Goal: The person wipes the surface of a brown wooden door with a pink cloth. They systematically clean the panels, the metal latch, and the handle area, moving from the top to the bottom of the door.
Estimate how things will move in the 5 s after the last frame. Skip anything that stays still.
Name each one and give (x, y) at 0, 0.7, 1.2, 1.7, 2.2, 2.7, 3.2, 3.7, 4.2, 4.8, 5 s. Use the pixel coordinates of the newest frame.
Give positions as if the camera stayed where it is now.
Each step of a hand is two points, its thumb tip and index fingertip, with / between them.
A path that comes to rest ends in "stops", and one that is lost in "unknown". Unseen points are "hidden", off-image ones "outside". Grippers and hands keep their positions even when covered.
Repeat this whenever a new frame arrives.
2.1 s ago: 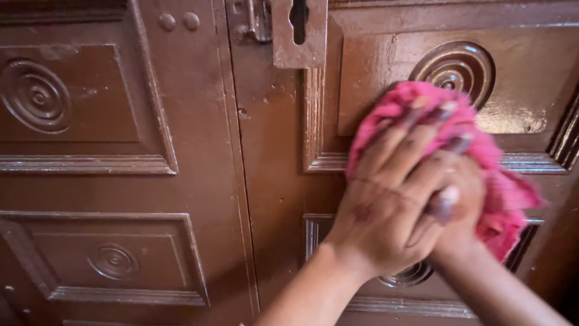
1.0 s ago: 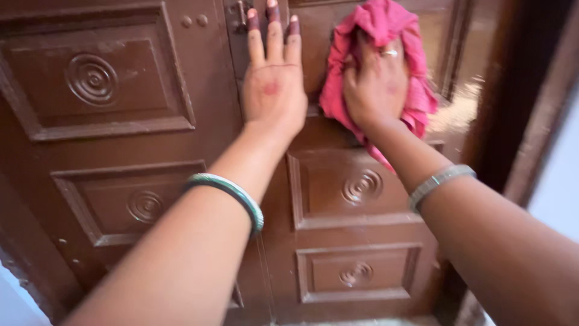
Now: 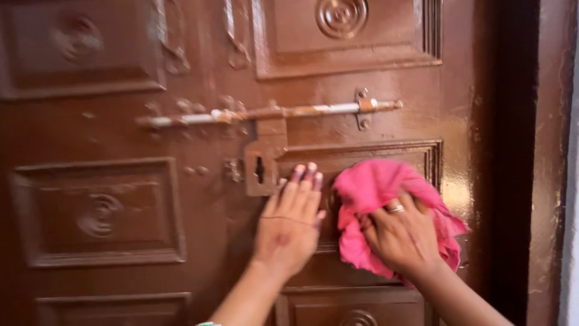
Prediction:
pink cloth: (394, 204) (407, 184) (343, 181) (413, 183) (374, 193) (436, 210) (472, 157) (473, 200) (469, 177) (471, 236) (465, 220)
left hand: (324, 211)/(320, 172) (308, 205)/(295, 168) (306, 206)/(299, 178) (304, 204)/(295, 169) (304, 205)/(297, 177) (346, 207)/(348, 173) (398, 191)/(394, 149) (396, 190)/(391, 152) (395, 195)/(394, 156) stops
right hand: (364, 218)/(371, 208) (367, 195)/(374, 184) (312, 196)/(316, 179) (377, 188)/(395, 173) (344, 213)/(350, 204) (402, 214)/(418, 213) (425, 152)/(454, 127) (431, 195)/(461, 171) (433, 174)/(465, 147) (432, 225)/(458, 201) (434, 202)/(460, 176)

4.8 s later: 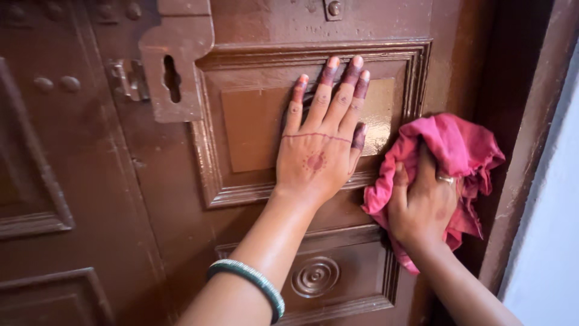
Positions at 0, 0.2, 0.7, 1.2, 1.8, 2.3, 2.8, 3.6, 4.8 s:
pink cloth: (439, 172) (434, 154) (445, 108) (436, 143) (436, 135) (442, 116) (441, 137) (413, 113) (300, 156)
left hand: (362, 127)/(364, 70) (361, 125)/(364, 68) (363, 126)/(362, 71) (363, 128)/(364, 69) (361, 125)/(361, 73) (351, 128)/(360, 72) (359, 124)/(360, 72) (345, 124)/(349, 84) (239, 162)/(226, 114)
right hand: (396, 164)/(427, 133) (401, 136)/(432, 102) (402, 98)/(439, 63) (398, 121)/(435, 82) (387, 128)/(417, 93) (407, 90)/(436, 54) (400, 126)/(434, 94) (362, 101)/(380, 74) (229, 117)/(229, 87)

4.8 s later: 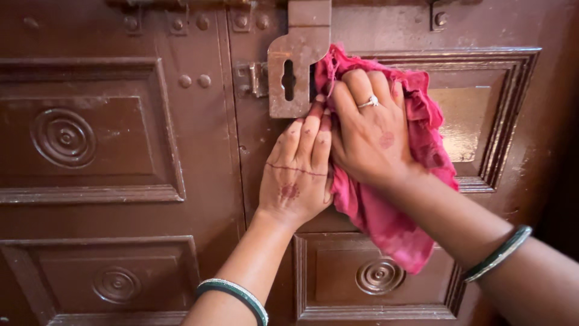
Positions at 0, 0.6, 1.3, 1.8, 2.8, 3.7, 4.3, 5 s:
pink cloth: (394, 158) (490, 158) (420, 157) (465, 162) (471, 185) (371, 220) (370, 243) (390, 283)
left hand: (330, 160)/(327, 115) (334, 157)/(329, 118) (323, 155)/(320, 133) (321, 149)/(323, 129) (326, 154)/(319, 139) (314, 241)/(317, 201) (320, 285)/(323, 249) (350, 321)/(345, 304)
right hand: (327, 117)/(333, 90) (466, 110)/(488, 95) (361, 121)/(372, 92) (437, 120)/(453, 108) (407, 199)/(401, 160) (318, 244)/(333, 204) (321, 271)/(333, 233) (375, 308)/(381, 284)

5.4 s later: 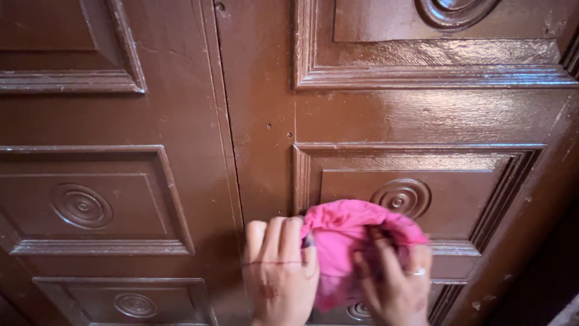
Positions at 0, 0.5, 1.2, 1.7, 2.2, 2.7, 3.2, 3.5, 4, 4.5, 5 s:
pink cloth: (353, 240) (383, 250) (344, 253) (366, 259) (381, 259) (401, 257) (400, 251) (414, 216) (385, 196) (399, 162) (454, 185)
left hand: (306, 245)/(305, 231) (362, 285)/(363, 249) (325, 274)/(320, 255) (325, 268)/(325, 250) (339, 278)/(337, 252) (354, 278)/(350, 254) (329, 248)/(331, 226) (313, 234)/(291, 189) (301, 244)/(285, 183) (299, 236)/(282, 176) (281, 229)/(250, 152)
right hand: (360, 253)/(376, 229) (399, 258)/(411, 244) (340, 279)/(348, 252) (378, 267)/(394, 238) (403, 259)/(412, 241) (399, 248)/(416, 240) (399, 237)/(442, 211) (407, 201)/(445, 166) (357, 180)/(376, 146) (367, 144)/(415, 91) (418, 171)/(433, 143)

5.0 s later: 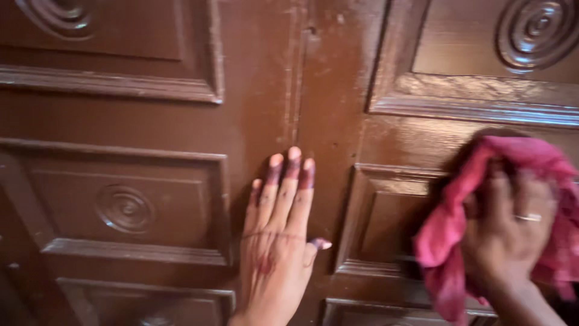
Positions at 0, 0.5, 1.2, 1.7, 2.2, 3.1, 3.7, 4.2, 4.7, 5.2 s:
pink cloth: (498, 213) (378, 212) (370, 221) (388, 204) (429, 215) (509, 200) (469, 134) (498, 145) outside outside
left hand: (325, 245)/(309, 167) (309, 242)/(307, 179) (297, 231)/(306, 168) (300, 242)/(307, 174) (356, 186)/(347, 123) (384, 100)/(401, 41) (377, 101)/(392, 44) (383, 101)/(401, 39) (489, 93)/(523, 29) outside
right hand: (459, 196)/(477, 171) (331, 187)/(333, 174) (323, 207)/(346, 172) (340, 183)/(363, 140) (397, 202)/(404, 164) (459, 178)/(486, 143) (402, 111)/(419, 53) (459, 94)/(514, 25) outside outside

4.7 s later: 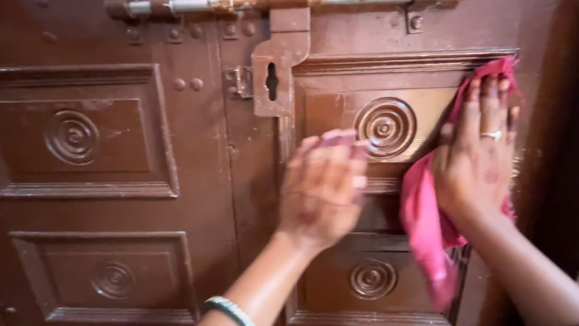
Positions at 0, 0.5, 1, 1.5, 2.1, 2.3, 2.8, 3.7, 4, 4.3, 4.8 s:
pink cloth: (452, 186) (457, 232) (488, 137) (487, 183) (520, 139) (513, 166) (499, 225) (478, 153) (464, 166) (408, 158) (457, 162)
left hand: (358, 179)/(363, 140) (433, 131)/(438, 78) (421, 132)/(437, 81) (455, 163)/(470, 112) (442, 165)/(468, 108) (447, 160)/(466, 106) (449, 161)/(457, 96) (429, 166)/(431, 103) (365, 129)/(371, 89) (346, 124)/(345, 93) (340, 124)/(340, 94)
right hand: (447, 130)/(478, 85) (479, 203)/(474, 158) (489, 61)/(528, 19) (476, 136)/(515, 92) (528, 75)/(553, 33) (513, 107)/(544, 69) (515, 173)/(516, 117) (451, 100)/(470, 68) (452, 115)/(458, 98) (388, 90)/(394, 92) (429, 93)/(437, 93)

